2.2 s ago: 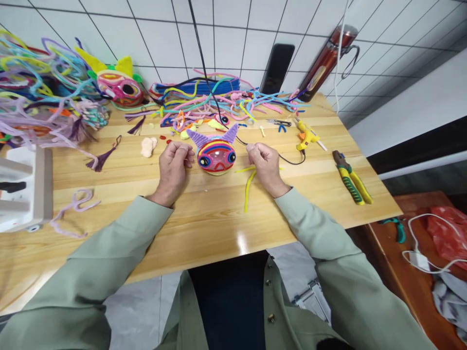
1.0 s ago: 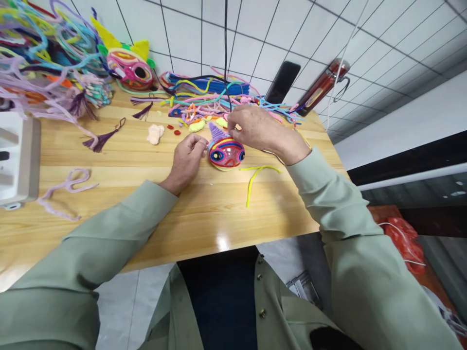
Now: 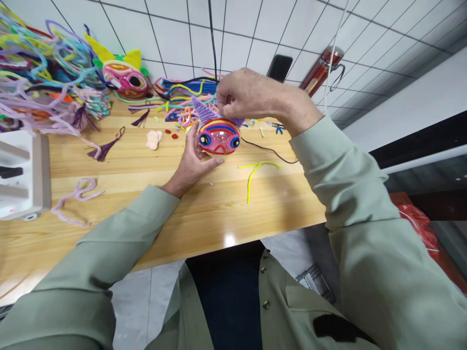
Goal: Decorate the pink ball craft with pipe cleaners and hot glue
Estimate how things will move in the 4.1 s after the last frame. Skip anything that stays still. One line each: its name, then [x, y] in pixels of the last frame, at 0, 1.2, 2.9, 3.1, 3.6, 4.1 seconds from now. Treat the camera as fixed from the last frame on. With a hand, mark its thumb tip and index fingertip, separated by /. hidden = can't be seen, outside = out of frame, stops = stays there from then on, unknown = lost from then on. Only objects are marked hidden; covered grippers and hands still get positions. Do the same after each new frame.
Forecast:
pink ball craft with purple horns: [218, 137] [217, 147] [219, 148] stops
left hand: [224, 160]/[204, 123] [225, 153]/[210, 135] [230, 164]/[210, 137] [230, 166]/[210, 137] [220, 158]/[209, 132] [175, 119]/[195, 144]
right hand: [214, 118]/[229, 115] [236, 156]/[235, 148] [233, 159]/[230, 144] [233, 159]/[230, 144] [235, 158]/[233, 148] [283, 127]/[273, 125]

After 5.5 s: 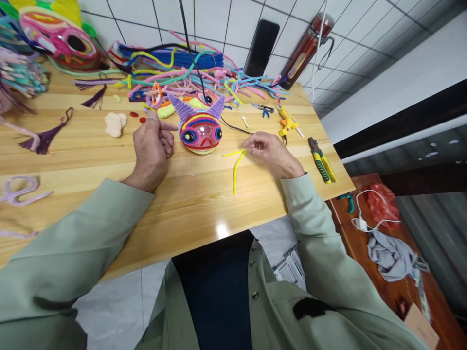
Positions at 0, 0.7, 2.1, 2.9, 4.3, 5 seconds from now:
yellow pipe cleaner: [236, 168] [234, 168] [236, 159] [221, 169] [235, 165] [215, 155]
left hand: [141, 92]/[173, 129] [125, 98]/[165, 129] [216, 160]/[208, 153] [210, 142]/[203, 155] [211, 145]/[197, 156] [202, 141]/[198, 150]
right hand: [250, 150]/[243, 148] [239, 162]/[238, 166] [221, 150]/[228, 151] [205, 158]/[212, 155] [219, 150]/[222, 152] [211, 156]/[212, 159]

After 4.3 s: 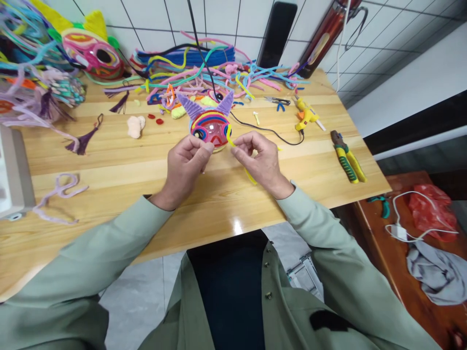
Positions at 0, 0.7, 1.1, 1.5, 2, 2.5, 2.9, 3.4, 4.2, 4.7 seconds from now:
yellow pipe cleaner: [242, 163] [220, 153] [221, 157] [224, 156] [223, 138] [222, 138] [222, 138] [222, 138] [225, 135] [226, 134]
left hand: [218, 143]/[206, 154] [209, 139]/[207, 148] [222, 145]/[211, 155] [223, 145]/[211, 155] [213, 147]/[207, 155] [215, 149]/[208, 159] [219, 153]/[210, 162] [221, 158]/[215, 164] [220, 157]/[215, 164] [217, 154]/[213, 160]
right hand: [227, 147]/[231, 149] [220, 154]/[221, 157] [224, 155]/[223, 160] [225, 157]/[228, 159] [221, 140]/[226, 146] [220, 140]/[225, 145] [220, 140]/[225, 145] [222, 140]/[226, 145] [224, 135]/[227, 142] [227, 134]/[230, 142]

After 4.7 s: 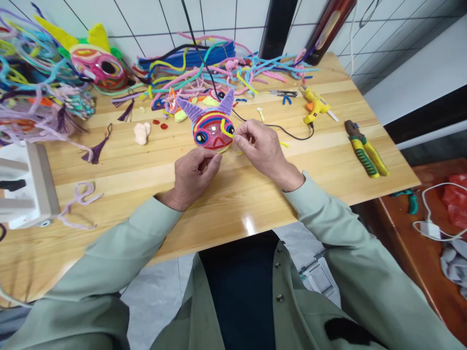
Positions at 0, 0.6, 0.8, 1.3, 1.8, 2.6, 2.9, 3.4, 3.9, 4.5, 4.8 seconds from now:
yellow pipe cleaner: [228, 134] [229, 133] [227, 137] [228, 138] [222, 151] [239, 157] [250, 152] [249, 150] [218, 70] [224, 69] [235, 94]
pliers with yellow and green handles: [364, 149] [364, 149] [364, 149] [364, 149] [364, 149] [364, 149] [358, 140] [362, 148] [254, 159] [227, 136] [228, 132]
left hand: [220, 156]/[216, 162] [223, 156]/[218, 165] [225, 157]/[219, 166] [221, 157]/[216, 139] [214, 152]/[213, 154] [228, 162]/[221, 169] [228, 164]/[221, 176] [227, 159]/[223, 174] [184, 102]/[190, 136] [184, 100]/[189, 130] [199, 116]/[196, 140]
right hand: [229, 134]/[234, 142] [230, 136]/[232, 142] [230, 139]/[231, 144] [231, 140]/[232, 145] [228, 151]/[226, 156] [242, 146]/[242, 140] [335, 142]/[353, 129] [360, 153]/[367, 150] [254, 181]/[257, 182] [229, 163]/[233, 163] [231, 159]/[231, 159]

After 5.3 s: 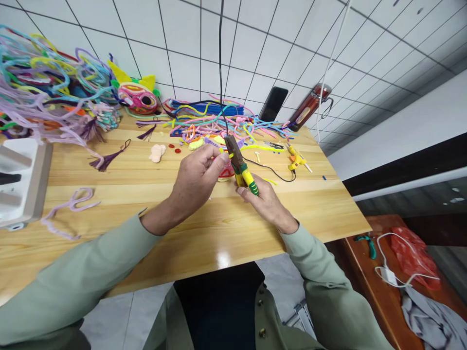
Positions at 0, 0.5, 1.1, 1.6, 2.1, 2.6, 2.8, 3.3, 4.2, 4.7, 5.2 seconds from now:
yellow pipe cleaner: [252, 147] [250, 149] [254, 151] [255, 150] [255, 154] [267, 167] [273, 165] [261, 176] [262, 178] [264, 173] [251, 184]
pliers with yellow and green handles: [241, 168] [241, 170] [242, 171] [244, 171] [267, 191] [261, 209] stops
left hand: [225, 155]/[218, 171] [227, 156]/[219, 173] [227, 155]/[217, 174] [229, 159]/[223, 174] [225, 154]/[216, 170] [237, 168]/[231, 180] [240, 175]/[236, 185] [238, 175]/[234, 182] [238, 176]/[234, 183] [243, 177]/[236, 181] [243, 173]/[234, 180]
right hand: [237, 187]/[240, 190] [238, 190]/[240, 189] [242, 190]/[239, 187] [240, 189]/[240, 186] [264, 205]/[263, 190] [265, 178]/[255, 169] [257, 163]/[249, 164] [246, 171]/[239, 170] [248, 170]/[245, 172] [251, 168]/[247, 165] [243, 180]/[234, 173]

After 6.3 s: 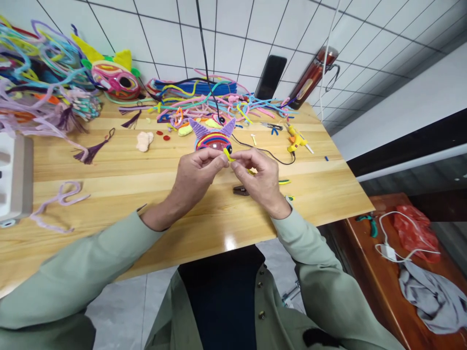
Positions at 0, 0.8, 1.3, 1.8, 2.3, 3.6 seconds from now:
left hand: [227, 158]/[227, 165] [234, 162]/[227, 161] [237, 157]/[224, 159] [240, 155]/[224, 164] [242, 156]/[226, 165] [244, 166]/[227, 162]

